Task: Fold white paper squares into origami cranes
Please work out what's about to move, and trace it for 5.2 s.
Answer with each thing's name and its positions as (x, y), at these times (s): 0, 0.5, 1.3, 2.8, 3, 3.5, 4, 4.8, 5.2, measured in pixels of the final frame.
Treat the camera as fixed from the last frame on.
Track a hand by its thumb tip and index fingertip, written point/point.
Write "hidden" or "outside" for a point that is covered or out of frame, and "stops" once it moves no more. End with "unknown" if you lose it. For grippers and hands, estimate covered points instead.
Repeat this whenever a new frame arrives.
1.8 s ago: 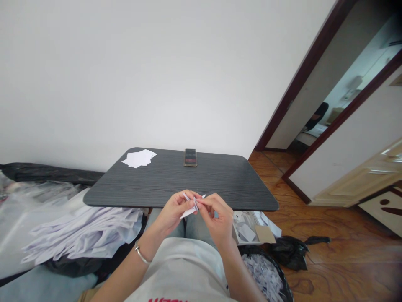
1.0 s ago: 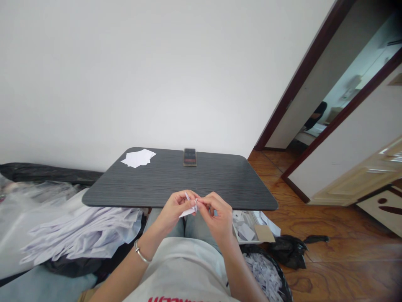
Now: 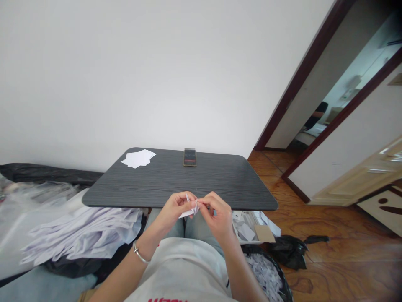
left hand: (198, 202)/(195, 208) (198, 203)/(197, 209) (200, 204)/(197, 212) (202, 208)/(198, 215) (202, 209)/(198, 216) (201, 208)/(196, 215) (202, 214)/(199, 215) stops
right hand: (200, 203)/(196, 205) (201, 202)/(197, 206) (201, 204)/(198, 207) (201, 206)/(200, 211) (206, 201)/(199, 204) (201, 208)/(197, 208) (202, 211)/(198, 213) stops

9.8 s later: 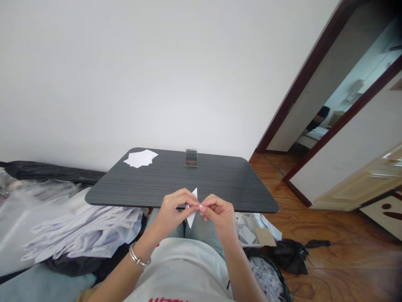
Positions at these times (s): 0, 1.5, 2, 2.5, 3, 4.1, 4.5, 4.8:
left hand: (199, 207)/(200, 209) (201, 207)/(199, 210) (201, 206)/(200, 209) (201, 206)/(200, 207) (200, 205)/(200, 208) (199, 204)/(199, 208) (199, 199)/(198, 204) (199, 198)/(199, 200)
right hand: (200, 207)/(202, 207) (201, 206)/(202, 208) (202, 203)/(201, 207) (204, 206)/(203, 209) (202, 204)/(202, 207) (198, 206)/(201, 209) (201, 202)/(199, 204) (206, 198)/(200, 201)

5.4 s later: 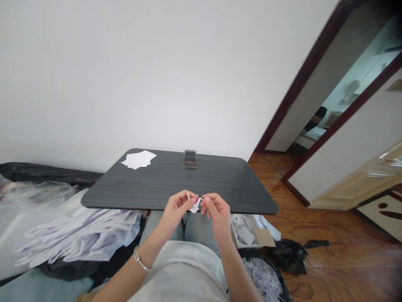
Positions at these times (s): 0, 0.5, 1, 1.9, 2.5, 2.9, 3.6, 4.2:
white origami crane: (195, 205) (194, 195) (196, 195) (194, 206) (195, 205) stops
left hand: (199, 199)/(198, 201) (192, 198)/(195, 193) (185, 192)/(181, 184) (196, 198)/(190, 210) (194, 197)/(188, 209) (193, 197)/(188, 208) (186, 193)/(183, 205) (187, 193)/(183, 206)
right hand: (206, 197)/(203, 200) (201, 200)/(196, 209) (200, 199)/(198, 209) (197, 201)/(198, 214) (202, 201)/(201, 214) (202, 201)/(202, 214) (202, 201)/(204, 214) (201, 201)/(205, 215)

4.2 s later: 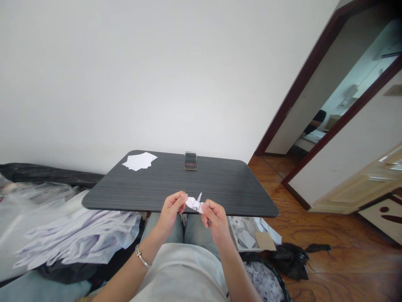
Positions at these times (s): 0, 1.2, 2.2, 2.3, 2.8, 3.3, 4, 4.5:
left hand: (188, 195)/(183, 208) (188, 196)/(189, 199) (189, 199)/(189, 203) (189, 198)/(189, 203) (190, 198)/(188, 201) (191, 199)/(188, 199) (191, 200)/(188, 194) (177, 188)/(178, 187)
right hand: (202, 203)/(206, 217) (198, 201)/(196, 214) (198, 203)/(197, 206) (198, 203)/(197, 207) (198, 204)/(197, 207) (198, 204)/(197, 207) (198, 206)/(197, 210) (204, 199)/(204, 204)

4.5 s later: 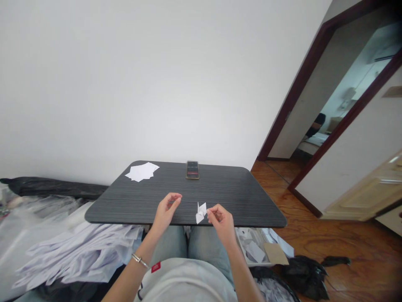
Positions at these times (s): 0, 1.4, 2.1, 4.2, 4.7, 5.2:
white origami crane: (201, 213) (243, 177) hidden hidden (238, 168) (238, 168)
left hand: (179, 199)/(181, 197) (170, 201)/(170, 195) (170, 199)/(170, 193) (171, 199)/(170, 192) stops
right hand: (207, 210)/(207, 216) (246, 178)/(246, 179) unknown

